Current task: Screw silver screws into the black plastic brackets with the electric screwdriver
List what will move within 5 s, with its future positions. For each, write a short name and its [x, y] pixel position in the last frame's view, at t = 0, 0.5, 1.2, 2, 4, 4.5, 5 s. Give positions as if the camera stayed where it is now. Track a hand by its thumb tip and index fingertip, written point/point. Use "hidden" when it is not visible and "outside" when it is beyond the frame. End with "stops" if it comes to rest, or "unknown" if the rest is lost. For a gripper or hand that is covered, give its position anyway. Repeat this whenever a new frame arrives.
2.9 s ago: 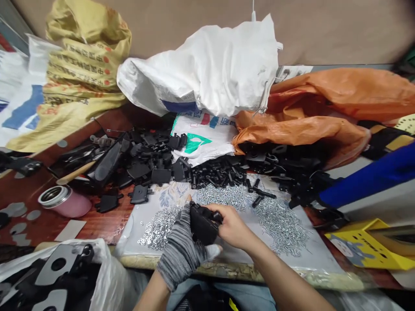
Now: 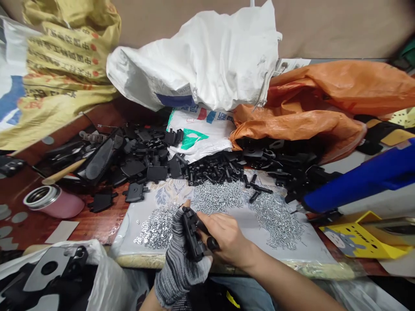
blue electric screwdriver: [362, 180] [362, 180] [362, 180] [362, 180] [317, 208] [320, 187] [357, 162]
black plastic plate: [191, 235] [167, 233] [199, 228] [215, 219] [231, 229] [237, 227] [237, 224]
black plastic plate: [198, 228] [201, 187] [193, 185] stops
black plastic peg: [212, 244] [218, 191] [232, 203] hidden hidden [253, 237] hidden
left hand: [205, 248]/[186, 207] [150, 232]/[182, 207] [191, 218]/[205, 207] [218, 232]/[214, 214] [244, 235]/[240, 228] [246, 232]/[229, 211] [237, 212]/[239, 211]
right hand: [201, 229]/[194, 213] [209, 190]/[211, 186] [231, 209]/[226, 195] [229, 232]/[220, 220] [255, 215]/[250, 204] [278, 195]/[279, 186] [273, 160]/[276, 154]

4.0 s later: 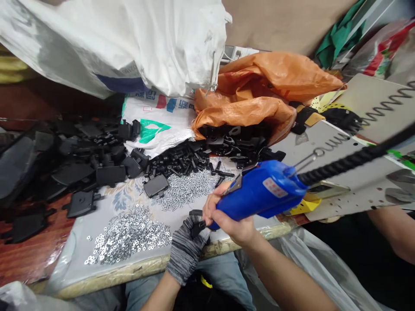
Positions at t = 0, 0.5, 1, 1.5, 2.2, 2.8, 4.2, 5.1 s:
blue electric screwdriver: [259, 192] [267, 168] [292, 151] stops
black plastic plate: [197, 224] [202, 220] [201, 217] [196, 210] [190, 200] hidden [183, 226] [135, 218]
black plastic clamp bracket: hidden hidden hidden [245, 166] [234, 223] [223, 256] [197, 224] [155, 211]
left hand: [209, 226]/[205, 220] [209, 223]/[195, 205] [198, 207]/[204, 203] [205, 214]/[204, 206] [196, 212]/[192, 190] [201, 234]/[200, 227] [189, 228]/[185, 220] [145, 216]/[142, 209]
right hand: [209, 209]/[207, 198] [230, 184]/[232, 175] [231, 149]/[233, 143] [234, 148]/[245, 143] [197, 199]/[199, 197] [193, 229]/[187, 206] [188, 222]/[179, 210] [175, 214]/[168, 209]

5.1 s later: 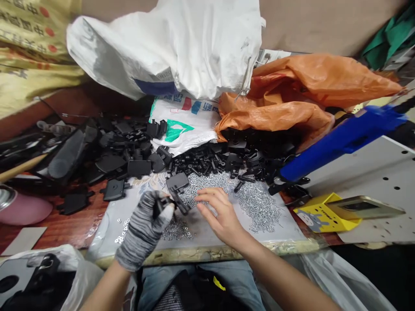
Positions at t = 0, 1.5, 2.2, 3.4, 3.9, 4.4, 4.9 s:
blue electric screwdriver: [337, 143] [337, 143] [337, 143] [316, 163] [282, 198] [306, 162] [332, 149]
black plastic plate: [162, 206] [186, 190] [191, 215] [218, 226] [211, 226] [209, 226] hidden
black plastic clamp bracket: [180, 202] [201, 195] [199, 199] [241, 231] [230, 236] [227, 228] hidden
left hand: [171, 206]/[168, 199] [193, 192]/[193, 189] [193, 219]/[199, 207] [227, 226]/[220, 223] [221, 222]/[214, 225] [208, 221]/[208, 230] unknown
right hand: [198, 208]/[191, 203] outside/[152, 303] [206, 214]/[209, 193] [278, 176]/[291, 159] [229, 204]/[231, 194] [259, 178]/[268, 162] [198, 175]/[196, 172]

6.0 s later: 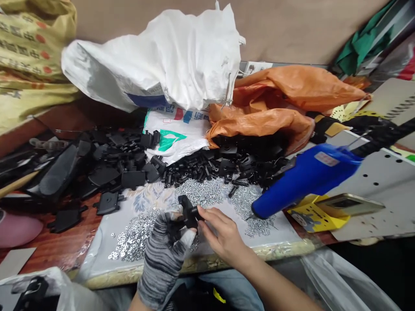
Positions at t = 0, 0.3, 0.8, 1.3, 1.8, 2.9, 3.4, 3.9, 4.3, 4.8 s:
blue electric screwdriver: [306, 180] [306, 180] [306, 180] [306, 180] [306, 170] [269, 213] [312, 150] stops
black plastic plate: [186, 213] [193, 227] [213, 231] [211, 229] [214, 228] [216, 220] [218, 215] [207, 177] [208, 199] [208, 242]
black plastic peg: [196, 213] [208, 224] [227, 242] [228, 238] [229, 235] hidden hidden hidden hidden hidden
black plastic clamp bracket: hidden hidden hidden hidden hidden hidden hidden [237, 205] [235, 242] [229, 242]
left hand: [190, 229]/[179, 216] [201, 236]/[202, 223] [220, 238]/[221, 231] [220, 235]/[221, 226] [220, 233]/[218, 224] unknown
right hand: [203, 223]/[195, 207] [216, 242]/[202, 232] [244, 213]/[240, 213] [224, 226]/[222, 229] [268, 179]/[274, 172] [219, 218]/[225, 212] [227, 186]/[218, 175] [217, 178]/[218, 178] [217, 208]/[212, 189] [222, 208]/[212, 200]

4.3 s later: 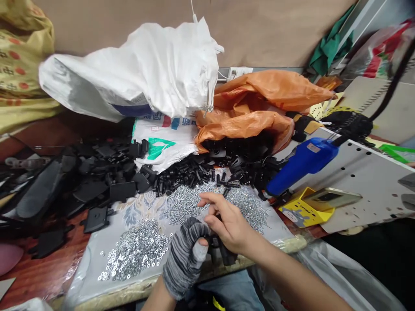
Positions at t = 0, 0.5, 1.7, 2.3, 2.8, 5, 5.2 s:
black plastic plate: [198, 208] [200, 252] [189, 248] [154, 233] [177, 246] hidden hidden
black plastic clamp bracket: [224, 251] [220, 251] [206, 249] [170, 224] [182, 229] hidden hidden
left hand: [206, 237]/[214, 231] [210, 252]/[205, 249] [198, 252]/[196, 232] [164, 231]/[158, 223] [184, 248]/[184, 234] outside [85, 257]/[62, 247]
right hand: [205, 217]/[200, 197] [211, 215]/[201, 208] [195, 251]/[187, 236] [195, 238]/[192, 237] [192, 246]/[185, 230] unknown

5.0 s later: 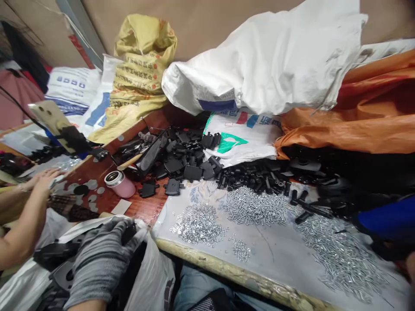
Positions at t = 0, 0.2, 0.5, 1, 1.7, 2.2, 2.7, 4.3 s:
blue electric screwdriver: [389, 218] [389, 218] [389, 218] [389, 218] [389, 218] [389, 218] [389, 218] outside
black plastic plate: [172, 187] [172, 187] [173, 184] [207, 204] [241, 217] [268, 239] [277, 243] [276, 247]
black plastic peg: hidden hidden hidden [225, 179] [252, 214] [289, 260] [298, 263] [299, 267]
left hand: [139, 224]/[132, 217] [169, 203]/[158, 191] [180, 189]/[165, 182] [209, 205]/[197, 190] [244, 234]/[234, 212] [278, 249]/[277, 242] [286, 253]/[286, 245] [289, 255]/[276, 236]

